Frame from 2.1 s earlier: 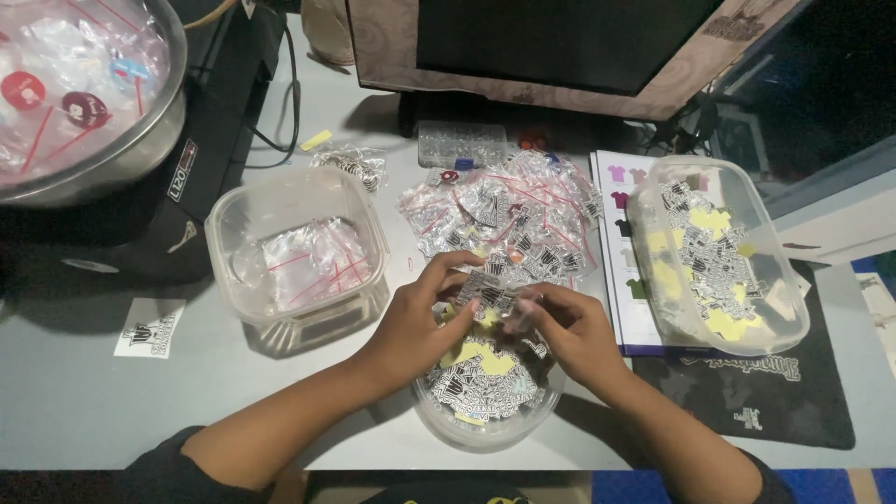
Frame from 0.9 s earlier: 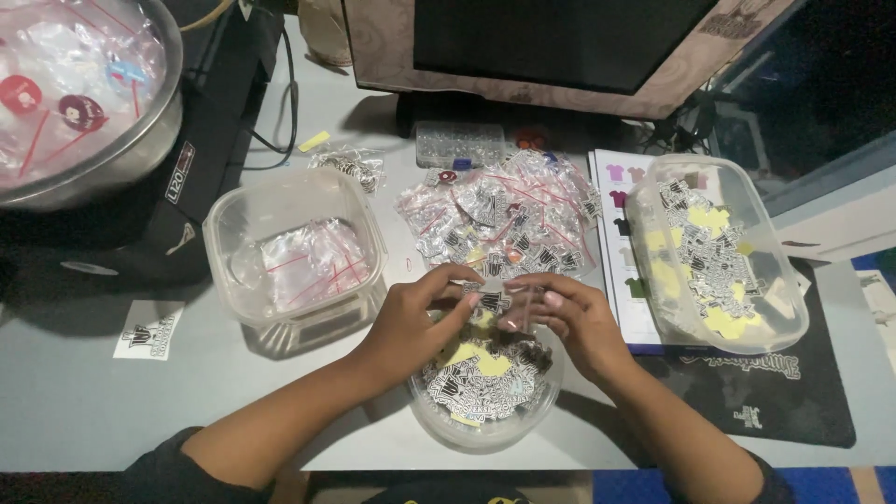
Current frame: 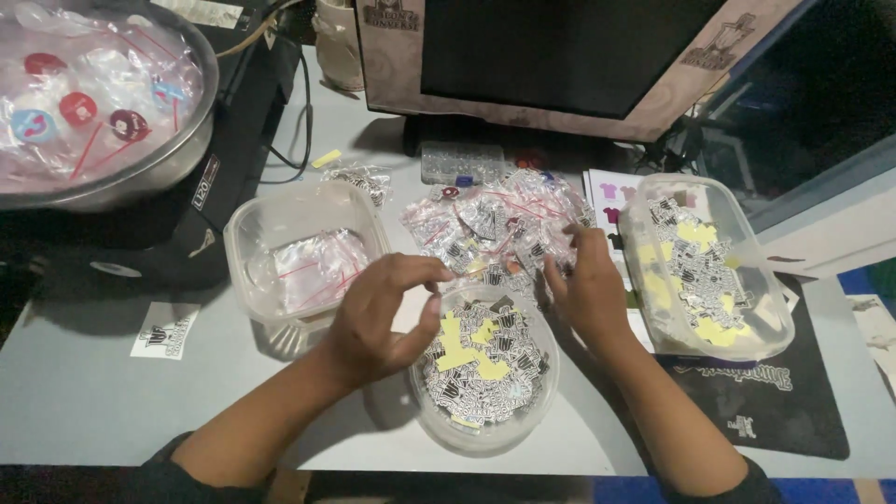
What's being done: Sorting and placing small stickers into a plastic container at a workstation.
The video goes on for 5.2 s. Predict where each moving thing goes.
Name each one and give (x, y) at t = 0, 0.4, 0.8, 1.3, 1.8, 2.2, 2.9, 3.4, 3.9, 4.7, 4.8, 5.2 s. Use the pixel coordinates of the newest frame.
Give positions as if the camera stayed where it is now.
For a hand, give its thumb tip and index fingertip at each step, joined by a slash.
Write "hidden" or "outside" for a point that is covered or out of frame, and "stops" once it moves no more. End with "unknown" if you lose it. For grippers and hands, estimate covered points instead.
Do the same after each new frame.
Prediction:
small clear zip bag with stickers: (540, 251) (521, 253) hidden hidden hidden hidden hidden hidden hidden hidden hidden hidden
small clear zip bag with red seal: hidden hidden hidden (440, 281) (479, 303) (475, 325) (468, 324) (472, 327) (484, 313) (472, 320) (463, 318) (463, 310)
left hand: (437, 295)/(449, 279) (320, 262)/(321, 239) (321, 282)/(321, 274) (445, 284)/(452, 271) (484, 337)/(481, 274) (495, 358)/(490, 303) (487, 345)/(485, 302) (491, 351)/(486, 305) (473, 313)/(476, 293) (485, 344)/(484, 303) (481, 335)/(480, 297) (477, 331)/(480, 289)
right hand: (546, 259)/(565, 230) (526, 277)/(535, 276) (536, 269)/(539, 276) (537, 274)/(531, 278) (506, 313)/(506, 313) (498, 332)/(502, 334) (501, 336)/(492, 328) (498, 351)/(489, 334) (523, 321)/(511, 323) (519, 339)/(508, 315) (513, 318)/(512, 300) (516, 309)/(517, 306)

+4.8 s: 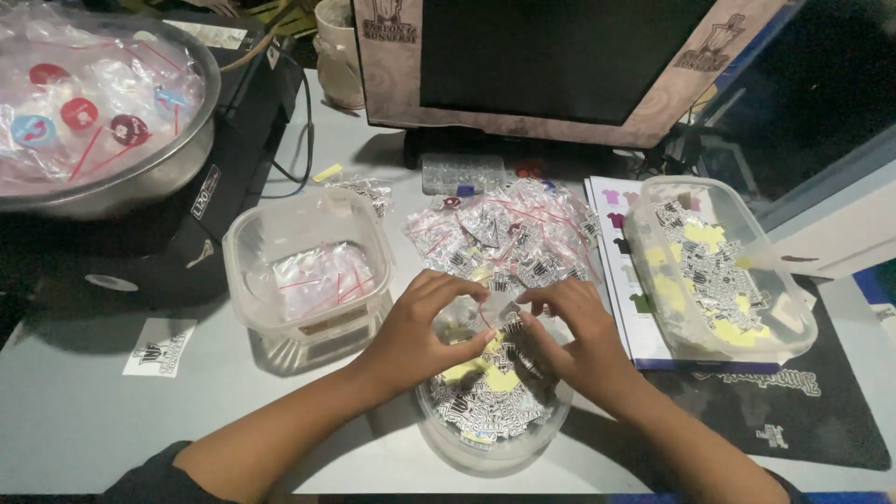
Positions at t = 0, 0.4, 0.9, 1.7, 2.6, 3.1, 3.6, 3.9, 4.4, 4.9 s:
small clear zip bag with red seal: (469, 319) (468, 313) (471, 314) (486, 335) (490, 340) (488, 339) (474, 318) (474, 319) (476, 318) (481, 323)
black-and-white logo sticker: hidden (520, 311) (515, 299) (517, 323) (504, 336) hidden hidden hidden hidden hidden
black-and-white logo sticker: hidden hidden hidden hidden hidden hidden hidden (514, 336) (514, 299) (504, 317)
left hand: (489, 337)/(486, 297) (484, 334)/(486, 291) (483, 337)/(491, 287) (500, 357)/(507, 312) (504, 355)/(507, 316) (506, 357)/(505, 319) (492, 342)/(494, 287) (491, 343)/(497, 291) (489, 341)/(495, 290) (490, 338)/(500, 297)
right hand: (522, 318)/(519, 300) (524, 312)/(525, 308) (521, 310)/(523, 288) (508, 335)/(507, 301) (514, 329)/(504, 328) (515, 335)/(507, 326) (512, 356)/(515, 330) (518, 336)/(522, 330) (527, 320)/(536, 304) (511, 328)/(515, 313)

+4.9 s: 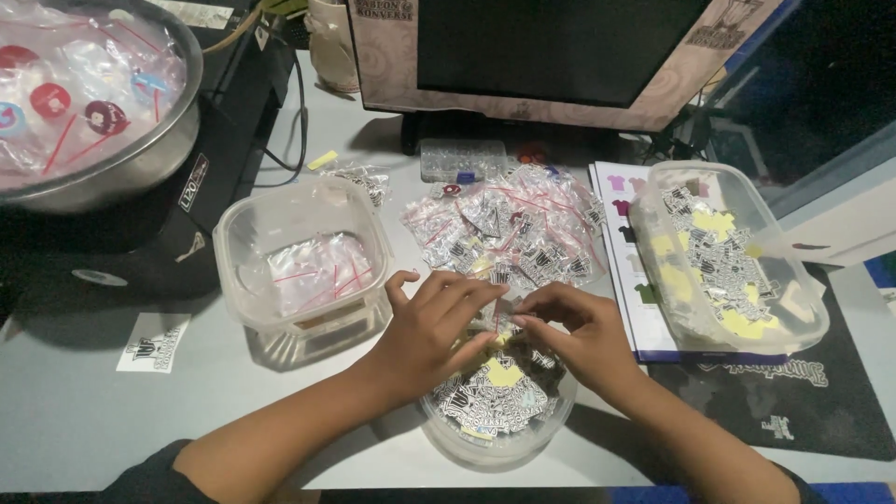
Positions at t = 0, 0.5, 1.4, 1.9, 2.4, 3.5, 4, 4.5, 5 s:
small clear zip bag with red seal: (482, 318) (494, 335) (497, 330) (472, 314) (470, 307) (482, 318) (490, 333) (498, 338) (502, 342)
black-and-white logo sticker: hidden hidden hidden hidden (522, 298) (512, 307) (504, 325) hidden hidden
left hand: (491, 333)/(501, 291) (506, 362)/(519, 317) (506, 359)/(513, 303) (497, 337)/(494, 279) (492, 331)/(489, 275) (493, 339)/(500, 288) (500, 344)/(507, 303) (506, 358)/(512, 310) (513, 366)/(519, 320)
right hand: (512, 322)/(517, 307) (512, 337)/(520, 334) (522, 323)/(512, 309) (503, 375)/(507, 353) (534, 304)/(532, 295) (523, 316)/(531, 307) (507, 330)/(512, 307) (510, 330)/(503, 329) (506, 342)/(512, 341)

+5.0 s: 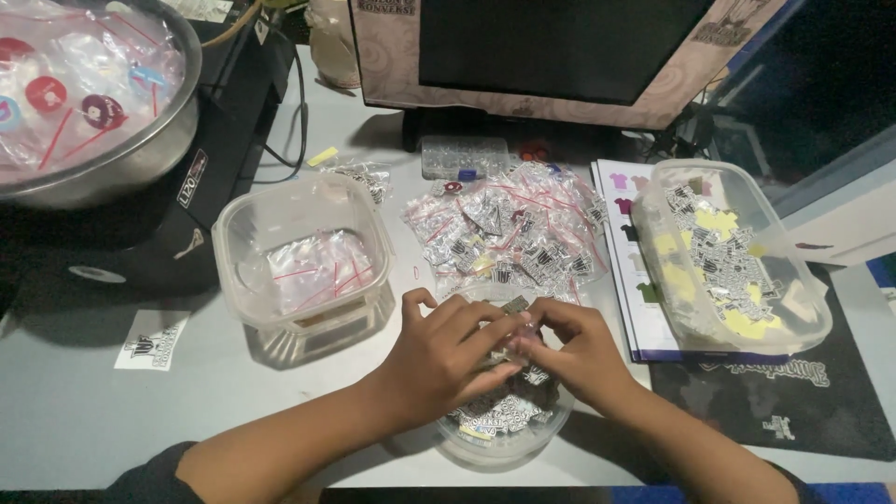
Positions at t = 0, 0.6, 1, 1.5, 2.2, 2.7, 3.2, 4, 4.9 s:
small clear zip bag with red seal: (504, 342) (496, 335) (489, 319) (492, 312) (496, 338) (476, 315) (467, 295) (467, 301) (481, 311)
black-and-white logo sticker: hidden hidden hidden hidden hidden hidden hidden (515, 291) (499, 308)
left hand: (515, 365)/(522, 320) (512, 362)/(518, 307) (496, 336)/(499, 277) (481, 311)/(485, 272) (516, 368)/(518, 308) (494, 335)/(496, 283) (481, 318)/(485, 268) (491, 331)/(490, 273) (487, 330)/(499, 283)
right hand: (508, 341)/(514, 340) (503, 336)/(500, 322) (518, 324)/(515, 316) (525, 319)/(522, 307) (514, 335)/(524, 333) (538, 309)/(514, 305) (465, 377)/(473, 348) (524, 292)/(524, 286) (506, 311)/(507, 301)

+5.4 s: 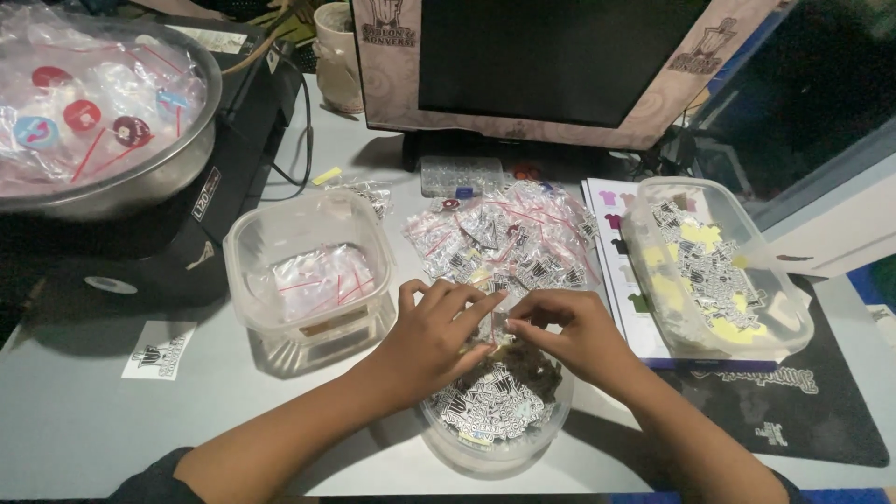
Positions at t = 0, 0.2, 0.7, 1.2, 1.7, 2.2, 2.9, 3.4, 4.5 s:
small clear zip bag with red seal: (486, 322) (492, 331) (494, 337) (490, 331) (484, 313) (490, 311) (496, 315) (488, 312) (462, 294)
black-and-white logo sticker: (496, 322) hidden hidden hidden (480, 312) (484, 310) (487, 315) (483, 312) hidden
left hand: (484, 345)/(501, 296) (487, 350)/(510, 304) (504, 360)/(513, 307) (485, 324)/(489, 315) (483, 312)/(484, 286) (478, 310)/(480, 277) (482, 318)/(482, 278) (483, 317)/(487, 279) (477, 320)/(477, 277)
right hand: (508, 325)/(506, 319) (503, 333)/(501, 319) (492, 337)/(505, 323) (496, 331)/(516, 330) (506, 321)/(508, 313) (501, 314)/(506, 314) (499, 323)/(507, 319) (503, 316)/(504, 307) (502, 346)/(491, 317)

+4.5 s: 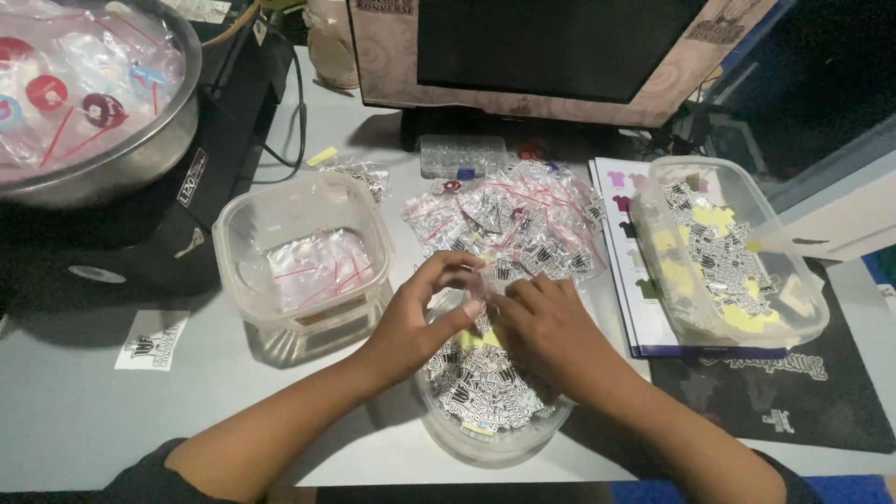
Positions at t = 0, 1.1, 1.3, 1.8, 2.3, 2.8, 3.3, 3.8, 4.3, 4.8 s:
small clear zip bag with red seal: (465, 284) (466, 287) (466, 287) (465, 286) (491, 319) (490, 310) (493, 299) (494, 298) (494, 298) (483, 303)
left hand: (481, 312)/(480, 265) (463, 283)/(466, 256) (466, 281)/(467, 255) (486, 303)/(473, 261) (509, 340)/(517, 294) (481, 319)/(499, 283) (486, 307)/(488, 273) (486, 307)/(484, 265) (486, 308)/(490, 268) (484, 315)/(493, 276)
right hand: (505, 334)/(494, 305) (500, 322)/(499, 314) (498, 329)/(496, 315) (509, 324)/(505, 303) (508, 322)/(507, 316) (506, 315)/(512, 307) (518, 312)/(524, 310) (520, 306)/(522, 301) (515, 311)/(512, 297) (510, 324)/(507, 310)

